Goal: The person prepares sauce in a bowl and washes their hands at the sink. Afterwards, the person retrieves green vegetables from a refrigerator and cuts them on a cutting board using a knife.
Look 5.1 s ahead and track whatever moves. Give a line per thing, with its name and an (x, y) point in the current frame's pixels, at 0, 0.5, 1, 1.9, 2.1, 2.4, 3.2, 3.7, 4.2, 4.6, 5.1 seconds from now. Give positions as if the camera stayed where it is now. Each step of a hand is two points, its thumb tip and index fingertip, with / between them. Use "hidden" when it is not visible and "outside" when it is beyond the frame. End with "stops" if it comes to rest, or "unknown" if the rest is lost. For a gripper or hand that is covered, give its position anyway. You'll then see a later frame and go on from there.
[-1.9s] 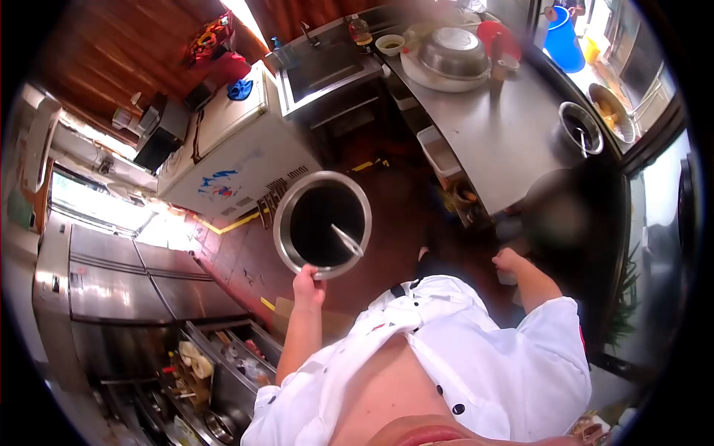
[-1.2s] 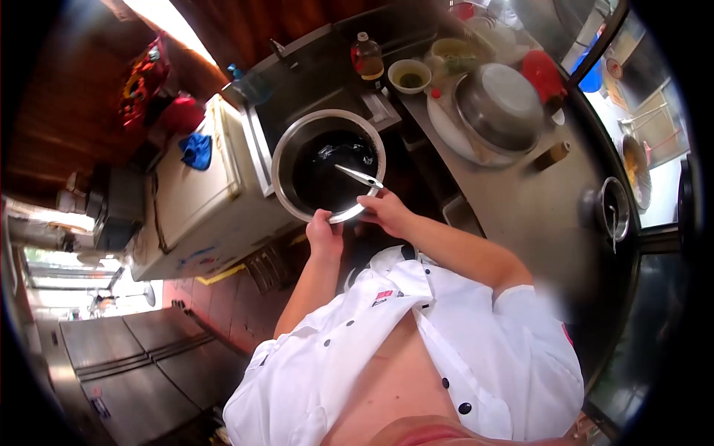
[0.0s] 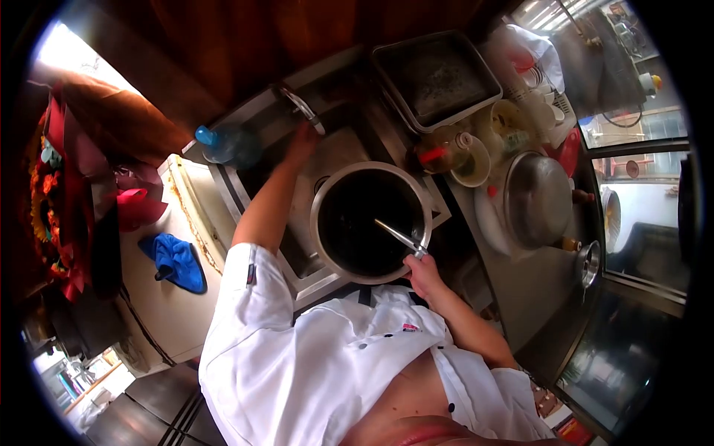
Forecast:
steel bowl of dark sauce: (370, 222) (348, 189) (311, 200) (297, 192) (300, 191) (320, 186) (339, 185) (329, 187) stops
large plastic bottle with red handle: (442, 152) (442, 152) (442, 152) (445, 151) (453, 156) (454, 188) (450, 123) (416, 118) (399, 121) (391, 125) (393, 115)
left hand: (317, 134)/(310, 117) (322, 234)/(331, 222) (296, 246)/(304, 233) (287, 241)/(292, 219) (288, 237)/(295, 222) (303, 231)/(310, 217) (323, 230)/(326, 217) (316, 231)/(319, 217) stops
right hand: (405, 259)/(403, 255) (384, 221)/(380, 218) (360, 227)/(356, 226) (449, 145)/(444, 144) (473, 157)/(467, 150) (471, 178)/(467, 171) (397, 189)/(398, 186) (370, 197)/(372, 195) (364, 213)/(368, 208) (360, 214)/(363, 208) (359, 206)/(362, 200)

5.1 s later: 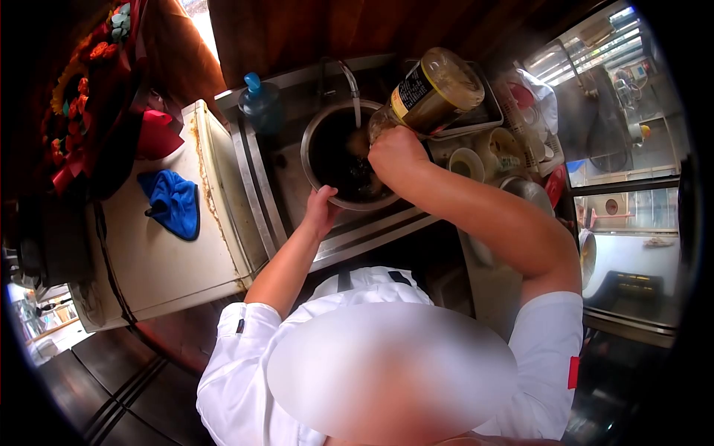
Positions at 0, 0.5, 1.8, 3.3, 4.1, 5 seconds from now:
metal ladle: (387, 162) (387, 162) (387, 162) (387, 162) (387, 162) (423, 170)
large plastic bottle with red handle: (428, 97) (429, 92) (399, 105) (473, 90) stops
right hand: (388, 162)/(390, 160) (387, 157)/(390, 155) (374, 174)/(375, 167) (487, 91)/(478, 87) (421, 200)/(428, 190) (404, 186)/(413, 182)

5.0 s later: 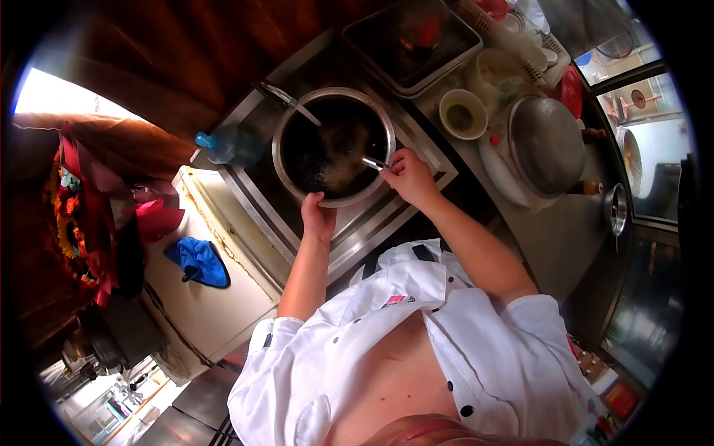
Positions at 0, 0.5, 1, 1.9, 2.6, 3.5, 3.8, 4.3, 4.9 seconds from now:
steel bowl of dark sauce: (334, 147) (337, 146) (341, 146) (345, 150) (347, 154) (353, 154) (357, 158) (382, 161) (379, 162)
metal ladle: (376, 164) (381, 152) (388, 136) (402, 141) (388, 127) (404, 132) (410, 169) (424, 184) (420, 186)
left hand: (319, 193)/(325, 178) (321, 193)/(326, 177) (324, 194)/(329, 178) (328, 197)/(333, 182) (330, 201)/(335, 184) (331, 202)/(337, 186) (334, 203)/(341, 187) (352, 204)/(359, 187) (352, 204)/(360, 187)
right hand: (384, 171)/(395, 161) (393, 146)/(407, 146) (406, 127)/(410, 124) (415, 130)/(411, 132) (401, 125)/(398, 124) (416, 128)/(410, 129) (426, 160)/(418, 162) (442, 182)/(434, 180) (439, 184)/(431, 183)

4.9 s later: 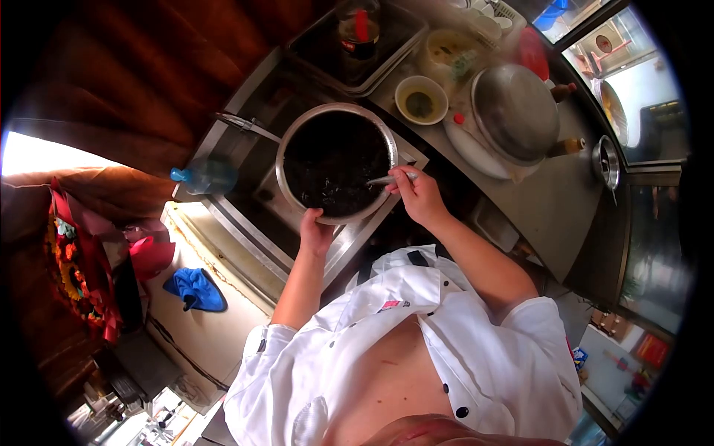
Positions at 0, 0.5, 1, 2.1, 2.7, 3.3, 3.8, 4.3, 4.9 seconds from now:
steel bowl of dark sauce: (336, 164) (333, 171) (424, 185) (530, 228) (536, 218) (541, 216) stops
metal ladle: (386, 180) (388, 184) (475, 221) (554, 269) (557, 257) (557, 251) (550, 232) stops
left hand: (320, 210)/(326, 192) (311, 216)/(315, 203) (387, 220)/(392, 204) (509, 243)/(509, 231) (516, 229)/(516, 223) (524, 221)/(523, 218) (461, 179)/(482, 182) (289, 133)/(287, 135) (303, 143)/(306, 143)
right hand: (397, 173)/(391, 174) (402, 178)/(396, 178) (487, 219)/(479, 217) (561, 275)/(556, 271) (565, 262)/(560, 257) (566, 254)/(560, 249) (563, 235)/(556, 231) stops

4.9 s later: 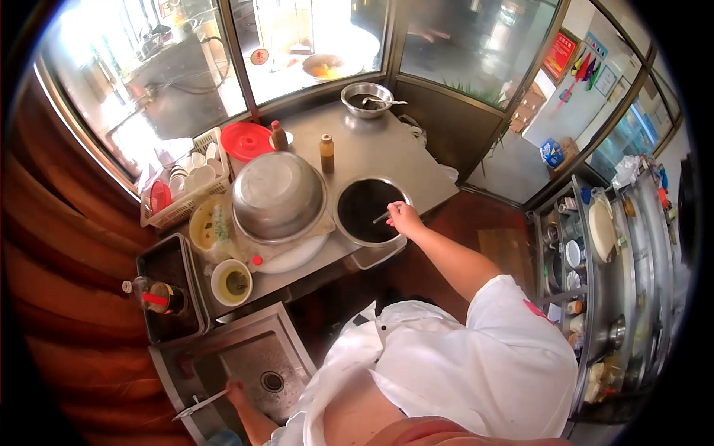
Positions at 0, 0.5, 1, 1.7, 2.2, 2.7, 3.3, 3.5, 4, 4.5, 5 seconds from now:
metal ladle: (383, 216) (380, 214) (379, 215) (377, 212) (402, 202) (409, 194) (412, 197) (412, 198) (413, 198) (410, 205) (403, 207)
left hand: (230, 378)/(231, 376) (215, 386)/(216, 383) (208, 394)/(212, 391) (271, 398)/(265, 394) (274, 330)/(264, 323) (299, 246)/(286, 246) (297, 250)/(283, 249) stops
right hand: (390, 204)/(390, 207) (387, 201)/(387, 205) (385, 200)/(384, 204) (382, 199)/(383, 203) (410, 189)/(406, 196) (412, 186)/(408, 193) (417, 189)/(413, 194) (416, 190)/(412, 197) (418, 189)/(413, 195) (415, 193)/(411, 200) (407, 197)/(403, 203)

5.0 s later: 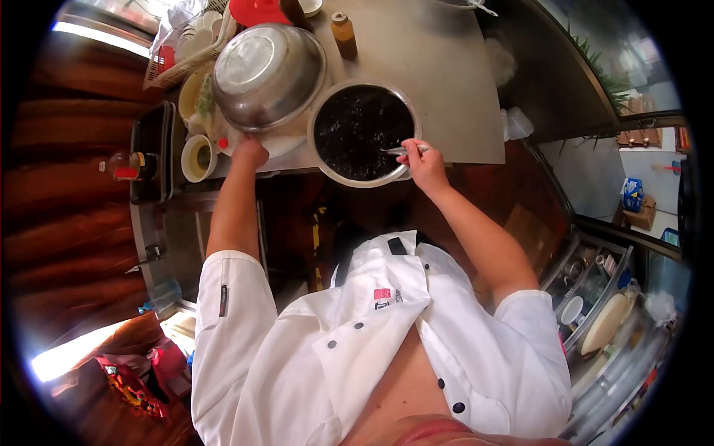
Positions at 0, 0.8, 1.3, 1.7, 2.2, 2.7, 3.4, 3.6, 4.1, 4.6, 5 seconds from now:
metal ladle: (398, 151) (427, 132) (420, 148) (415, 153) (418, 144) (415, 141) (417, 142) (415, 142) (415, 151) (416, 155) (417, 148)
right hand: (410, 141)/(404, 144) (436, 122)/(432, 125) (434, 142)/(427, 145) (429, 145)/(422, 147) (427, 137)/(419, 141) (424, 136)/(417, 139) (427, 134)/(420, 138) (424, 137)/(417, 140) stops

